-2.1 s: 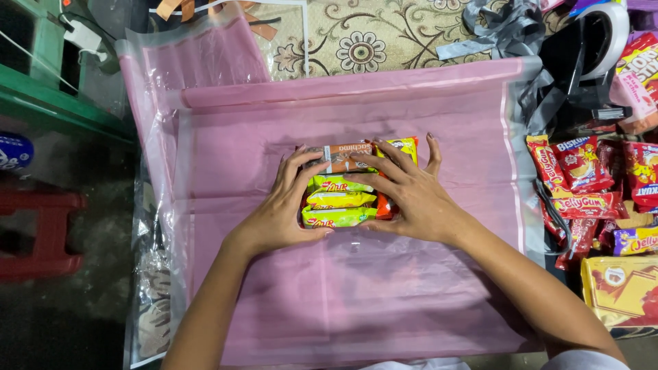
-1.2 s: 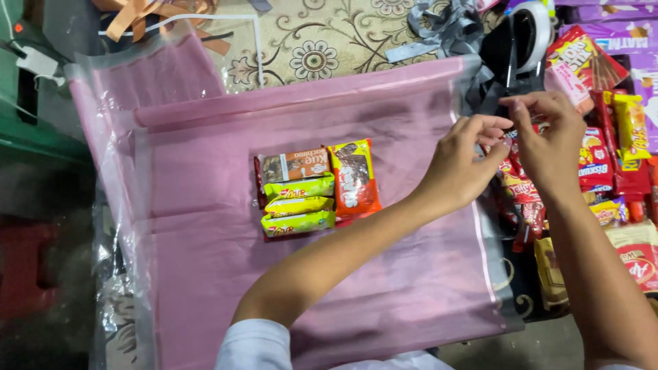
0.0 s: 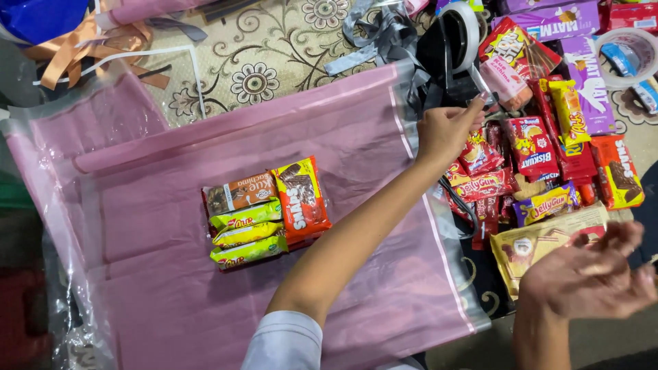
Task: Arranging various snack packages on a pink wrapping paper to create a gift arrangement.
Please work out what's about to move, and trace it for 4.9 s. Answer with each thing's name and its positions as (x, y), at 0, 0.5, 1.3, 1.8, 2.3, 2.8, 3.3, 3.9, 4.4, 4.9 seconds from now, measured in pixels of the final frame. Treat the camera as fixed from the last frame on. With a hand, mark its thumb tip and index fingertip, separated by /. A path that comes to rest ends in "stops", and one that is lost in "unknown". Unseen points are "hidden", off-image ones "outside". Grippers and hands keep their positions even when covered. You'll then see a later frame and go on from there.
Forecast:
strip of clear tape: (504, 128) (506, 186) (384, 186) (268, 217) (254, 220) (260, 217) (261, 214) (249, 216) (256, 214) (260, 212)
left hand: (482, 98)/(486, 118) (484, 114)/(482, 118) (409, 79)/(401, 76) (235, 120)/(223, 116) (228, 137)/(223, 131) (237, 155)/(239, 149) (247, 162)/(248, 157) (246, 158)/(242, 158) (244, 167)/(239, 161) (250, 172)/(243, 153)
right hand: (651, 276)/(633, 265) (576, 299)/(531, 304) (373, 292)/(365, 300) (295, 308)/(300, 269) (272, 312)/(271, 310) (271, 295)/(268, 288) (270, 280)/(266, 266) (249, 278)/(244, 268) (245, 257)/(235, 232) (245, 257)/(235, 232)

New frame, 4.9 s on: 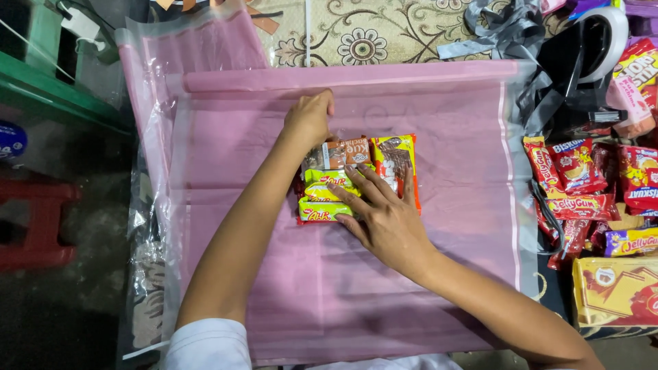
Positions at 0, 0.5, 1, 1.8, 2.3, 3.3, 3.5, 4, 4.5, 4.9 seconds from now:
pink wrapping paper sheet: (354, 210) (354, 210) (354, 210) (354, 210) (354, 210) (354, 210) (354, 210) (354, 210) (354, 210) (353, 189)
strip of clear tape: (340, 179) (341, 180) (340, 180) (342, 162) stops
left hand: (332, 138)/(331, 117) (333, 135)/(339, 134) (354, 153)/(340, 135) (370, 225)/(353, 155) (369, 217)/(349, 165) (286, 178)/(291, 135) (286, 180)/(289, 136) (271, 146)/(256, 112) (309, 243)/(292, 199) (363, 314)/(361, 303)
right hand: (336, 216)/(330, 190) (335, 216)/(330, 190) (336, 217)/(329, 184) (377, 205)/(386, 157) (374, 208)/(380, 160) (420, 169)/(426, 139) (420, 170)/(428, 139) (434, 147)/(442, 115) (419, 235)/(433, 191) (380, 342)/(364, 293)

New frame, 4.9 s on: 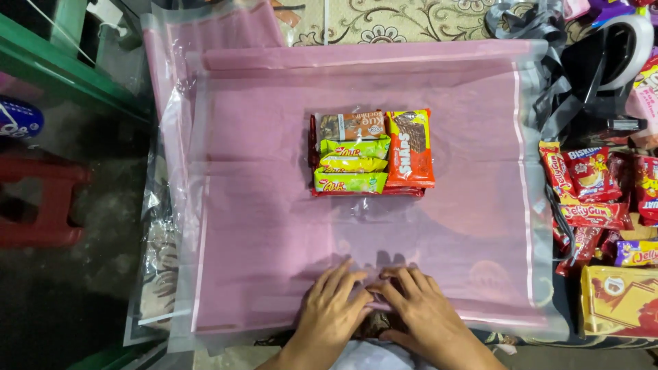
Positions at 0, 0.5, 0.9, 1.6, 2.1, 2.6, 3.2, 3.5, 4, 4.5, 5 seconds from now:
pink wrapping paper sheet: (366, 183) (369, 176) (368, 170) (368, 165) (367, 164) (365, 164) (367, 163) (367, 161) (367, 153) stops
left hand: (370, 305)/(368, 295) (356, 272)/(354, 280) (334, 231)/(314, 235) (300, 201)/(290, 192) (371, 257)/(371, 225) (367, 233)/(366, 206) (368, 261)/(365, 217) (364, 248)/(359, 242) (318, 229)/(311, 231) (299, 220)/(289, 215) (331, 245)/(330, 221)
right hand: (384, 336)/(372, 286) (381, 287)/(386, 265) (416, 229)/(425, 231) (440, 204)/(448, 194) (379, 253)/(379, 229) (372, 244)/(372, 213) (373, 263)/(384, 261) (376, 243)/(385, 246) (401, 228)/(415, 226) (412, 218)/(421, 218) (397, 243)/(405, 220)

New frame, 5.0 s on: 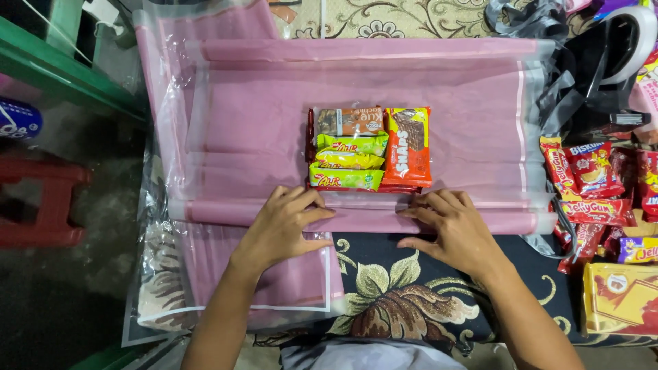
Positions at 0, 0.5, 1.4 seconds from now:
left hand: (330, 243)/(328, 219) (319, 216)/(317, 211) (309, 200)/(304, 196)
right hand: (396, 241)/(404, 217) (408, 215)/(413, 210) (431, 202)/(437, 197)

